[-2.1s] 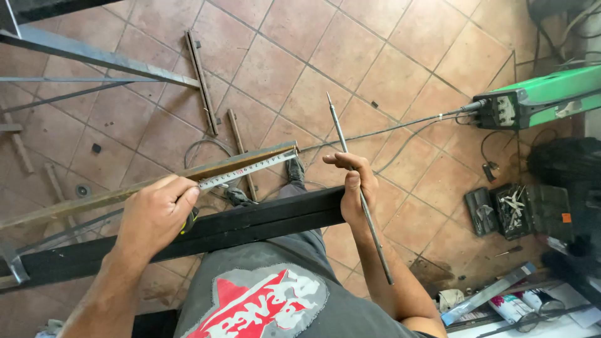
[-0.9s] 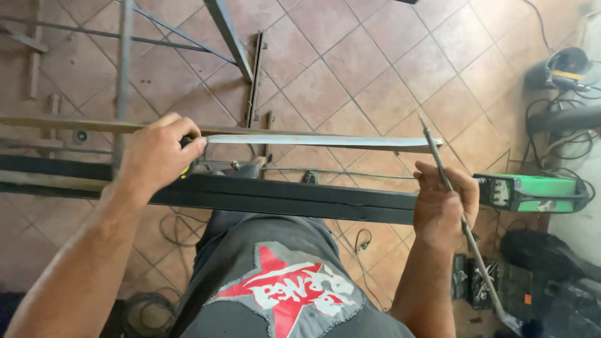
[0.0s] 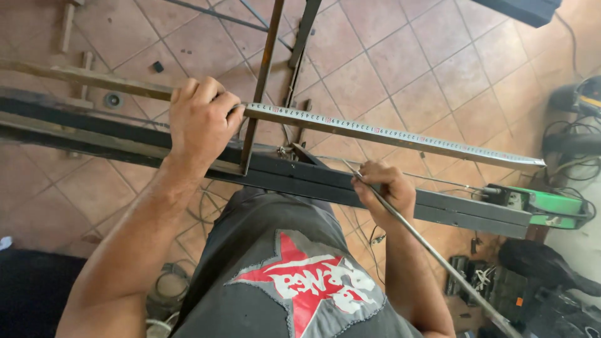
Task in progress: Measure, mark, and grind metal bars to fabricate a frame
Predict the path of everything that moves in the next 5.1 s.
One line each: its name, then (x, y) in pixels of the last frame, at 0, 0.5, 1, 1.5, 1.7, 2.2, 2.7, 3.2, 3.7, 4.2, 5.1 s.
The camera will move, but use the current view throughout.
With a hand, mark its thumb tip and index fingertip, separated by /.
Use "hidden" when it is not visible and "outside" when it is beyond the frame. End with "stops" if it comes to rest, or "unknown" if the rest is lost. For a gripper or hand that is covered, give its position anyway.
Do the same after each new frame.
yellow and black tape measure: (225, 111) (225, 113) (223, 115) (222, 114) (222, 115) (222, 114) (223, 111) (226, 107) (223, 109) (225, 109) (251, 201)
long pointed metal scriber rod: (427, 246) (411, 222) (368, 203) (368, 200) (366, 199) (356, 197) (356, 203) (366, 208) (361, 204) (358, 213) (479, 300)
left hand: (239, 105)/(233, 106) (232, 100)/(231, 107) (234, 104)/(229, 107) (232, 101)/(228, 107) (236, 102)/(228, 107) (239, 103)/(228, 109) (240, 105)/(232, 106) (240, 98)/(234, 102) (237, 102)/(231, 106) (240, 99)/(235, 103) (277, 178)/(277, 168)
right hand: (350, 185)/(359, 178) (320, 149)/(320, 144) (317, 127)/(315, 136) (314, 123)/(312, 134) (313, 123)/(312, 133) (311, 125)/(311, 133) (309, 128)/(311, 138) (308, 133)/(315, 141) (308, 130)/(312, 136) (300, 144)/(307, 150) (397, 234)/(373, 239)

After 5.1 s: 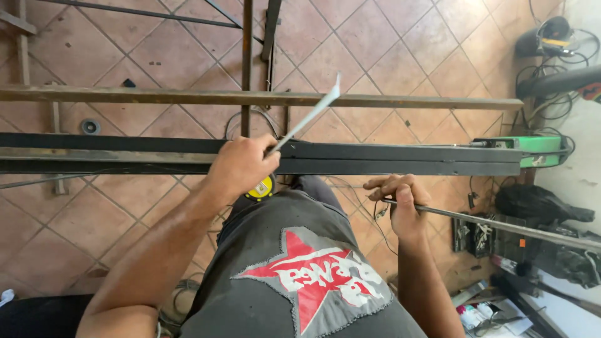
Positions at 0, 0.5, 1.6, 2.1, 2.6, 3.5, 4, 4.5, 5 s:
yellow and black tape measure: (259, 186) (347, 194) (487, 167) stops
long pointed metal scriber rod: (493, 223) (578, 264) (587, 207) (515, 170) (536, 163) (382, 137) (384, 131) (481, 133) (372, 178)
dark triangular metal square: hidden hidden hidden hidden outside (308, 102) (309, 105) (305, 108) (308, 111)
left hand: (281, 156)/(277, 149) (384, 170)/(378, 160) (447, 59)/(434, 58) unknown
right hand: (406, 183)/(384, 195) (506, 207)/(467, 200) (500, 184)/(481, 186) (427, 182)/(406, 183) (470, 150)/(438, 137) (371, 105)/(385, 89) (371, 104)/(391, 94) (470, 75)/(442, 81) (342, 124)/(344, 122)

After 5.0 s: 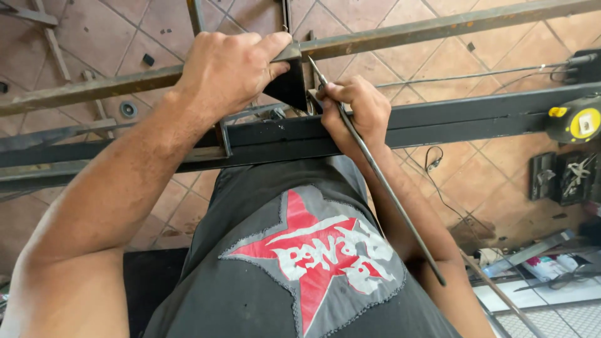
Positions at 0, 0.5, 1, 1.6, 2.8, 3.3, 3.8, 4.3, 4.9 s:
long pointed metal scriber rod: (375, 169) (367, 165) (376, 179) (357, 168) (456, 212) (402, 98) (408, 81) (410, 72) (406, 75)
dark triangular metal square: (288, 79) (288, 77) (289, 75) (288, 78) (274, 64) (283, 44) (281, 39) (287, 38) (286, 33)
left hand: (289, 69)/(283, 34) (286, 67)/(276, 40) (288, 68)/(277, 45) (286, 68)/(276, 42) (263, 48)/(244, 23) (285, 82)/(269, 45) (274, 72)/(266, 41) (280, 67)/(278, 31) (276, 66)/(276, 37)
right hand: (327, 95)/(329, 93) (321, 92)/(322, 91) (325, 102)/(324, 101) (318, 95)/(319, 92) (385, 107)/(379, 103) (361, 54)/(391, 26) (372, 46)/(395, 24) (376, 47)/(398, 24) (380, 50)/(397, 23)

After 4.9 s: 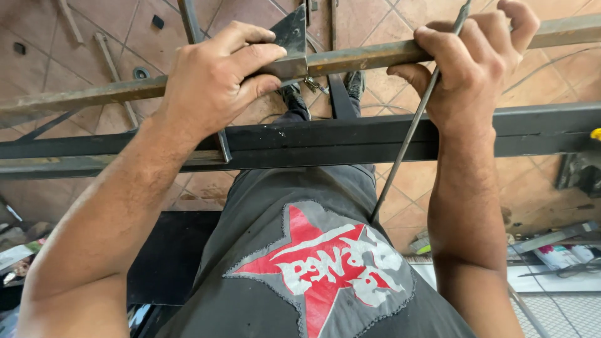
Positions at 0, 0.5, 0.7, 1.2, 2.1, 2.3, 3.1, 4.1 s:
long pointed metal scriber rod: (423, 105) (407, 117) (404, 115) (405, 111) (407, 116) (489, 100) (518, 50) (540, 65)
dark triangular metal square: (290, 44) (291, 47) (293, 44) (290, 45) (292, 47) (293, 44) (286, 36) (287, 31)
right hand: (393, 79)/(420, 38) (384, 73)/(426, 45) (384, 71)/(427, 43) (382, 69)/(426, 44) (394, 80)/(425, 41) (483, 62)/(477, 9) (341, 44)/(344, 51) (333, 46)/(334, 52)

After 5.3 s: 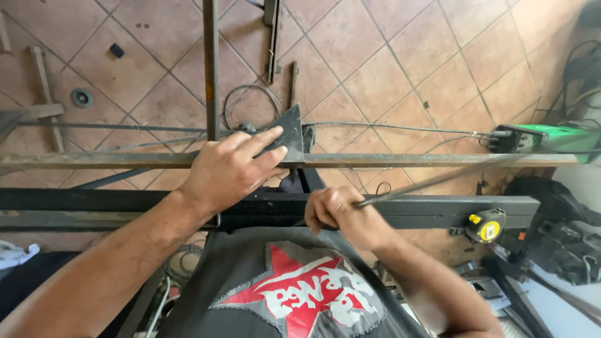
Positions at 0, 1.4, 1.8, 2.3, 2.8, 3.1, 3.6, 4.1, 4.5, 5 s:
long pointed metal scriber rod: (423, 185) outside outside hidden hidden hidden hidden hidden hidden hidden
dark triangular metal square: (286, 138) outside outside hidden hidden hidden hidden hidden hidden hidden
left hand: (279, 167)/(283, 148) outside outside (221, 213)/(213, 206) (73, 337)/(75, 332) outside outside outside outside outside
right hand: (337, 188)/(343, 219) outside outside (268, 126)/(259, 113) (100, 334)/(95, 329) outside outside outside outside outside

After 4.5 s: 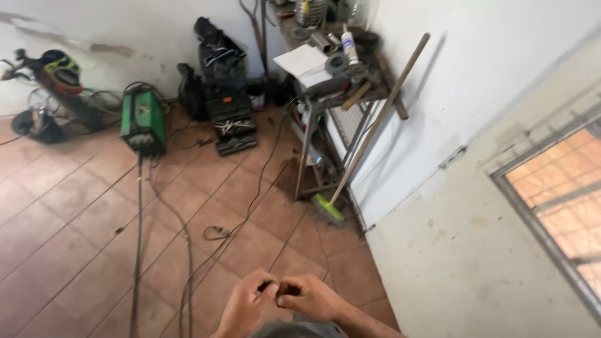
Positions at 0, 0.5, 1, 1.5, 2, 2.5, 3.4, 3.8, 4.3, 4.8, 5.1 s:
black angle grinder: (329, 87) (329, 87) (342, 80) (292, 83) (200, 231) outside outside outside outside outside outside
left hand: (273, 287)/(276, 290) (333, 122)/(328, 117) (340, 86)/(337, 75) (293, 96)/(279, 81) (203, 290)/(197, 279) outside outside outside outside outside outside
right hand: (279, 300)/(281, 302) (335, 182)/(333, 187) (346, 120)/(345, 127) (292, 102)/(282, 101) (197, 233)/(183, 230) outside outside outside outside outside outside

